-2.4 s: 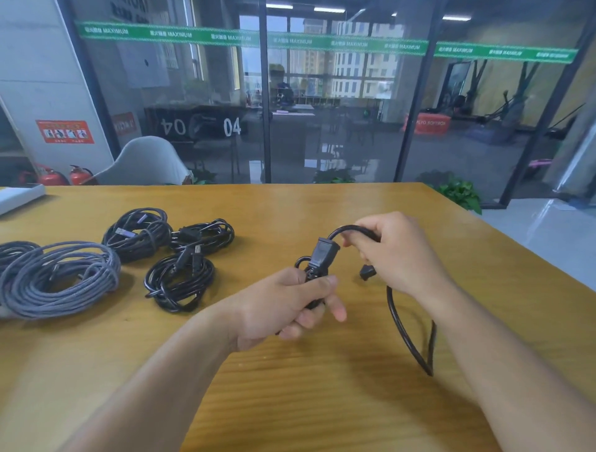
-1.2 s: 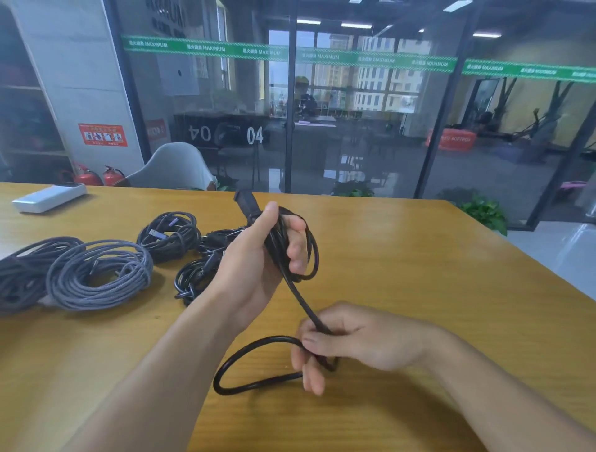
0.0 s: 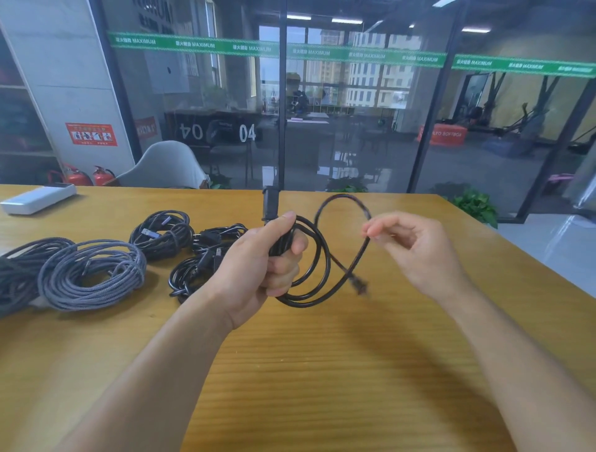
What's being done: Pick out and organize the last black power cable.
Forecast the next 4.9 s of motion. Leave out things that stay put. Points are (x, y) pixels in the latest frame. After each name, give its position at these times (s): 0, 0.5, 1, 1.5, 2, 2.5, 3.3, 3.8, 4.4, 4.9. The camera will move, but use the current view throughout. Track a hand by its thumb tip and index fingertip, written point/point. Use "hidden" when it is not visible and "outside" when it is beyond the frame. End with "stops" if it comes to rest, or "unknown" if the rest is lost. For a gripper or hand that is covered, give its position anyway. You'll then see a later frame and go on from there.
black power cable: (303, 259) (311, 270) (308, 273) (265, 248) (309, 264) (316, 276) (329, 286) (339, 295) (336, 280) (325, 282)
left hand: (294, 218)/(297, 255) (305, 224)/(301, 264) (320, 233)/(331, 278) (267, 222)/(281, 237) (300, 235)/(299, 259) (311, 235)/(300, 267) (330, 245)/(315, 276) (355, 247)/(337, 287) (311, 219)/(323, 257) (307, 225)/(319, 240)
right hand: (372, 237)/(366, 236) (349, 271)/(378, 285) (333, 248)/(321, 260) (303, 287)/(327, 316) (341, 262)/(345, 245) (381, 235)/(372, 229) (348, 221)/(335, 233) (358, 213)/(345, 258) (348, 219)/(334, 234) (373, 215)/(353, 228)

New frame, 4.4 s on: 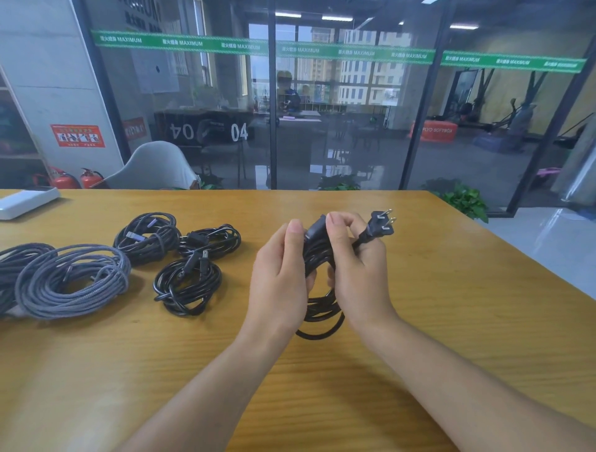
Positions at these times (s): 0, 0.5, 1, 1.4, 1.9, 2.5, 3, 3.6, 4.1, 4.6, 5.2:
black power cable: (321, 280) (311, 282) (303, 281) (295, 277) (301, 284) (279, 272) (283, 271) (295, 271) (291, 271) (287, 269) (299, 263)
left hand: (295, 219)/(308, 257) (291, 225)/(304, 239) (277, 225)/(292, 240) (265, 224)/(277, 239) (275, 229)/(289, 241) (251, 225)/(260, 239) (258, 228)/(262, 242) (273, 223)/(278, 239) (266, 223)/(270, 241) (259, 224)/(268, 245) (271, 223)/(274, 242)
right hand: (333, 218)/(320, 233) (359, 212)/(340, 226) (312, 268)/(306, 273) (314, 250)/(284, 260) (292, 298)/(287, 249) (352, 214)/(335, 233) (399, 212)/(390, 229) (320, 271)/(310, 266) (329, 291)/(292, 278) (282, 260)/(289, 268) (385, 210)/(370, 226)

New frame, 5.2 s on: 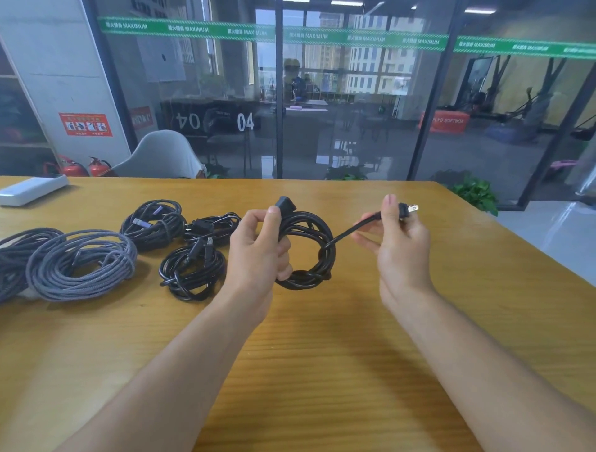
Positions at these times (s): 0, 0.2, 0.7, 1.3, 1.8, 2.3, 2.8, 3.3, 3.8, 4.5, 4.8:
black power cable: (303, 251) (316, 260) (350, 266) (354, 274) (343, 278) (320, 258) (305, 256) (316, 265) (313, 262) (301, 266) (301, 278)
left hand: (275, 210)/(278, 229) (291, 216)/(293, 238) (308, 232)/(315, 233) (336, 254)/(361, 280) (351, 304)/(353, 238) (327, 239)/(315, 224) (309, 229)/(302, 226) (318, 234)/(322, 229) (311, 231)/(313, 237) (295, 236)/(289, 237) (296, 265)/(291, 260)
right hand: (390, 199)/(375, 215) (383, 219)/(353, 236) (406, 195)/(385, 218) (401, 198)/(377, 229) (388, 205)/(370, 229) (355, 210)/(359, 222) (314, 240)/(304, 237) (320, 274)/(314, 248) (311, 265)/(305, 255) (324, 234)/(315, 247) (306, 255)/(311, 266)

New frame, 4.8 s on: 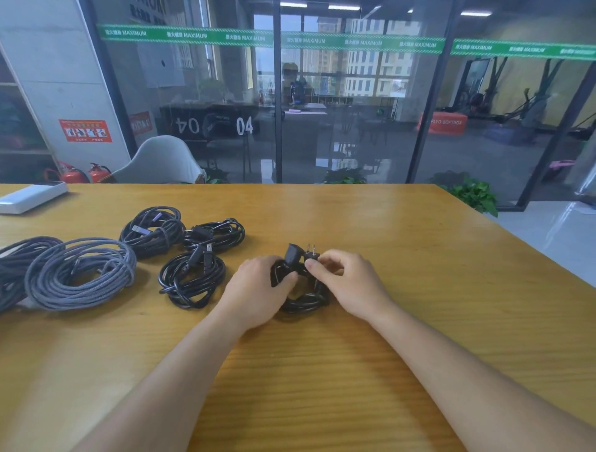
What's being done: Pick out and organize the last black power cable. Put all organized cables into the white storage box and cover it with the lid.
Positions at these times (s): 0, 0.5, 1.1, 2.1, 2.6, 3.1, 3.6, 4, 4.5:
black power cable: (301, 284) (293, 290) (275, 261) (262, 259) stops
left hand: (296, 272)/(291, 266) (312, 308)/(298, 272) (280, 271)/(259, 240) (290, 280)/(272, 242) (279, 250)/(263, 217) (124, 181)/(89, 159) outside outside outside
right hand: (306, 261)/(311, 272) (314, 297)/(306, 265) (296, 284)/(299, 247) (298, 285)/(298, 253) (304, 262)/(299, 245) (165, 183)/(157, 163) outside outside outside

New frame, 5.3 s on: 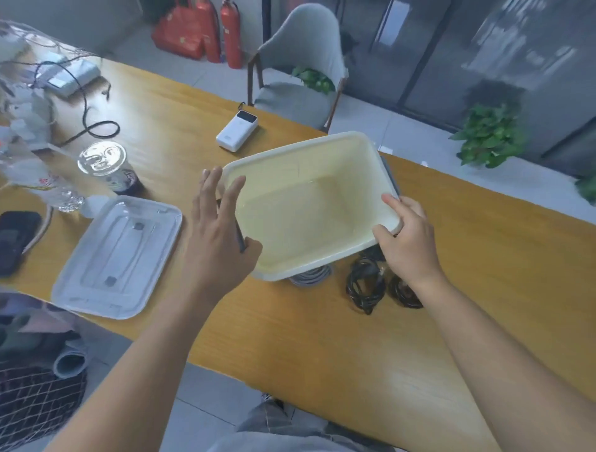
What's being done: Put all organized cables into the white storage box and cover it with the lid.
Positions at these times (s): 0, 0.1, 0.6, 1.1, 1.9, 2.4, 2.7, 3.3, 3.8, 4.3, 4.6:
black power cable: (407, 291) (407, 291) (407, 291) (407, 291) (407, 291) (407, 291) (406, 278) (417, 285) (464, 273) (546, 247) (523, 246)
coiled black cable: (366, 283) (366, 283) (366, 283) (366, 283) (366, 283) (366, 283) (368, 283) (372, 285) (406, 253) (496, 218) (497, 222)
white storage box: (309, 205) (343, 203) (495, 237) (519, 240) (517, 246) stops
left hand: (244, 241)/(240, 179) (280, 232)/(270, 171) (448, 229)/(448, 190) (466, 224)/(471, 198) (402, 266)/(384, 230) (396, 308)/(366, 258) (380, 308)/(366, 263) (381, 310)/(372, 267) (415, 280)/(405, 234) (499, 245)/(498, 201) (502, 244)/(500, 205)
right hand: (382, 226)/(386, 196) (416, 230)/(422, 201) (557, 284)/(563, 263) (571, 287)/(575, 271) (445, 290)/(450, 266) (398, 290)/(412, 250) (400, 292)/(413, 259) (424, 305)/(427, 276) (471, 301)/(480, 265) (540, 266)/(559, 241) (522, 260)/(533, 238)

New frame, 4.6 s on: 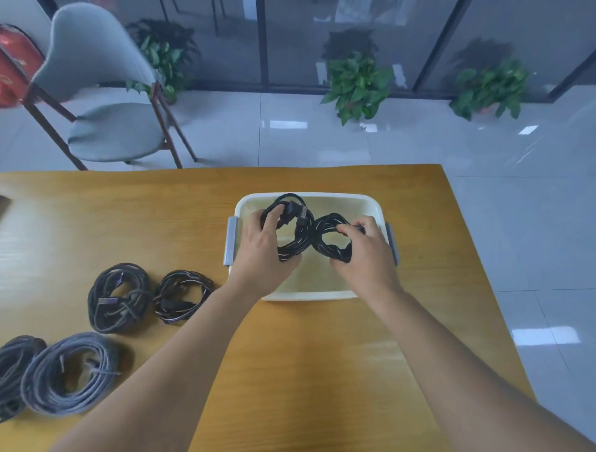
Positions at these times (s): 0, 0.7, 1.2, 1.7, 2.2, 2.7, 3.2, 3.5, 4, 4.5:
black power cable: (336, 237) (328, 257) (316, 274) (304, 295) stops
coiled black cable: (287, 226) (286, 252) (277, 274) (264, 298) stops
dark braided cable coil: (15, 375) (15, 375) (15, 375) (15, 375) (15, 375) (15, 375) (28, 370) (33, 368) (48, 385) (52, 363)
light gray braided cable coil: (70, 374) (70, 374) (70, 374) (70, 374) (70, 374) (70, 374) (65, 374) (71, 392) (99, 381) (97, 357)
left hand: (298, 254)/(281, 206) (287, 279)/(281, 235) (291, 302)/(267, 257) (274, 296)/(256, 252) (134, 352)/(95, 311) (29, 385)/outside (19, 392)/outside (27, 391)/outside (43, 416)/outside (49, 400)/outside
right hand: (334, 258)/(340, 225) (322, 278)/(327, 245) (307, 296)/(313, 260) (277, 297)/(288, 263) (127, 344)/(130, 294) (62, 416)/(59, 340) (45, 428)/(38, 335) (53, 447)/(48, 353) (84, 429)/(87, 346) (81, 414)/(90, 317)

